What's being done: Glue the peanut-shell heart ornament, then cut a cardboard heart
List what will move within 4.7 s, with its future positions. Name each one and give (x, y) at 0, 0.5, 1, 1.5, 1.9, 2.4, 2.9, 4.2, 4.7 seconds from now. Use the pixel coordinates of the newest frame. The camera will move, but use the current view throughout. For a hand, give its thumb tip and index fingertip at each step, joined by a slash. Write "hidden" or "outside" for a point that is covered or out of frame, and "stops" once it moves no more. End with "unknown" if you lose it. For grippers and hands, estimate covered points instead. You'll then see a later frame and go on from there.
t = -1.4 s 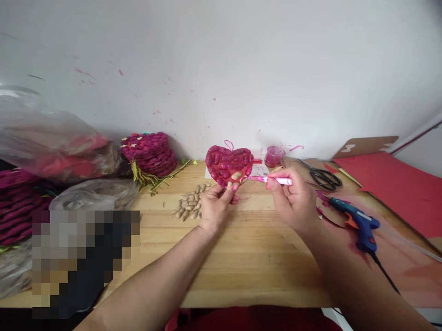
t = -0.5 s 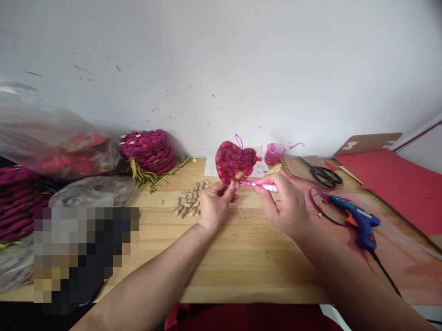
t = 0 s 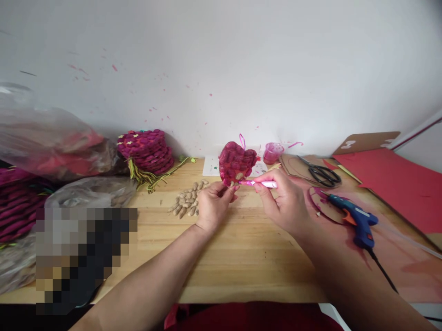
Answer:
white and pink paintbrush: (257, 184) (258, 180) (262, 181) (264, 175) (260, 182) (270, 180) (268, 179) stops
right hand: (259, 183)/(258, 183) (261, 181)/(259, 182) (262, 180)/(261, 180) (262, 174)/(260, 173) (258, 179)/(261, 182) (262, 180)/(264, 179) (264, 177)/(266, 178) stops

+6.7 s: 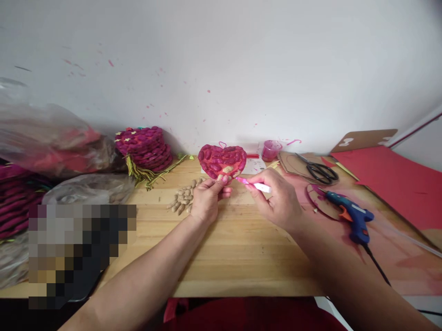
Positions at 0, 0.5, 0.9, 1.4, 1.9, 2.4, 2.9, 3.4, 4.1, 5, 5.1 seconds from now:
right hand: (248, 186)/(247, 186) (247, 188)/(245, 185) (250, 187)/(245, 184) (251, 186)/(246, 182) (248, 187)/(243, 184) (251, 185)/(246, 183) (250, 185)/(245, 183) (251, 184)/(246, 182) (249, 186)/(243, 184) (255, 180)/(252, 179) (254, 181)/(251, 179)

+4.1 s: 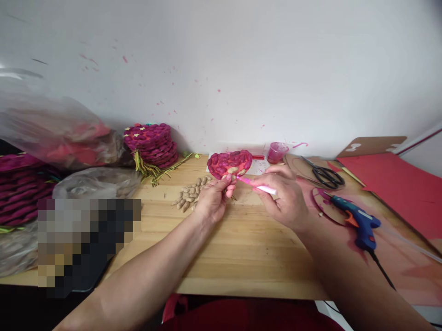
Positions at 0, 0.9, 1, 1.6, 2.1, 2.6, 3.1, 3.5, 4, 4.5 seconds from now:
white and pink paintbrush: (256, 185) (266, 179) (262, 182) (267, 178) (266, 179) (268, 177) (265, 180) (275, 173) (272, 173) (270, 174)
left hand: (230, 176)/(231, 177) (236, 174)/(233, 177) (237, 175)/(233, 177) (236, 175)/(231, 178) (237, 175)/(232, 178) (234, 176)/(232, 179) (234, 176)/(232, 178) (235, 175)/(232, 178) (239, 176)/(233, 177) (240, 176)/(234, 178)
right hand: (257, 186)/(251, 184) (263, 181)/(260, 179) (262, 182)/(259, 179) (264, 179)/(261, 179) (264, 180)/(262, 178) (265, 179)/(263, 177) (266, 179)/(263, 177) (270, 175)/(269, 173) stops

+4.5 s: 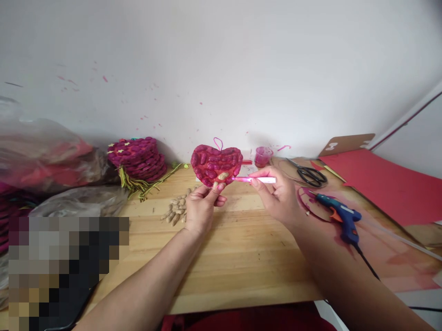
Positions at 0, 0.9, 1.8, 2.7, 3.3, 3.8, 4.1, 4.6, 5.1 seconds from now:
magenta peanut-shell heart ornament: (216, 165) (217, 166) (223, 168) (218, 166) (218, 167) (225, 168) stops
white and pink paintbrush: (254, 179) (257, 179) (272, 144) (273, 146) (265, 180) (264, 185) (267, 184) (260, 187) (257, 188)
right hand: (255, 178)/(254, 178) (255, 179)/(254, 178) (267, 145)/(272, 147) (269, 146)/(272, 147) (265, 180)/(265, 178) (263, 186)/(263, 183) (265, 185)/(265, 182) (260, 188)/(260, 185) (259, 188)/(259, 187)

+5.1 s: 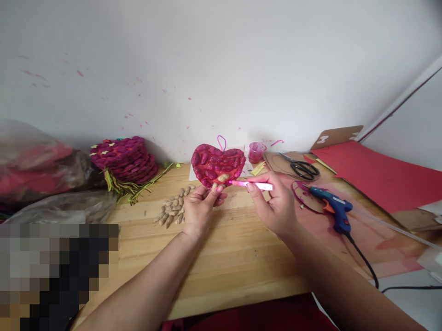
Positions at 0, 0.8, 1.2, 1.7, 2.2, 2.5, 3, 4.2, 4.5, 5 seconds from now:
left hand: (224, 186)/(220, 184) (220, 184)/(217, 187) (219, 185)/(218, 187) (217, 186)/(217, 188) (221, 185)/(217, 187) (216, 186)/(217, 186) stops
right hand: (253, 184)/(253, 183) (255, 183)/(255, 181) (258, 181)/(258, 178) (258, 179)/(258, 179) (259, 177)/(259, 177) (259, 179)/(259, 178) (255, 185)/(255, 182) (251, 190)/(250, 187) (251, 190)/(250, 186) (254, 188)/(252, 183)

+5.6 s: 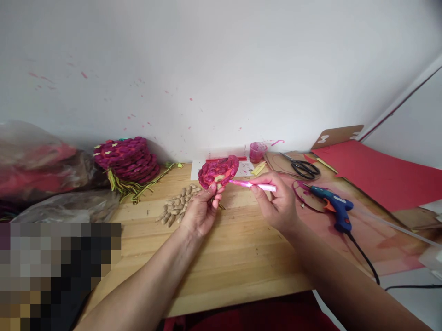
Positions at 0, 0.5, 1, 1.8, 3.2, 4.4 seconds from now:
magenta peanut-shell heart ornament: (218, 171) (220, 171) (219, 170) (218, 170) (220, 166) (228, 167)
left hand: (215, 187)/(216, 185) (216, 187)/(217, 186) (216, 187)/(217, 185) (217, 187)/(217, 186) (227, 185)/(222, 185) (230, 189)/(226, 190)

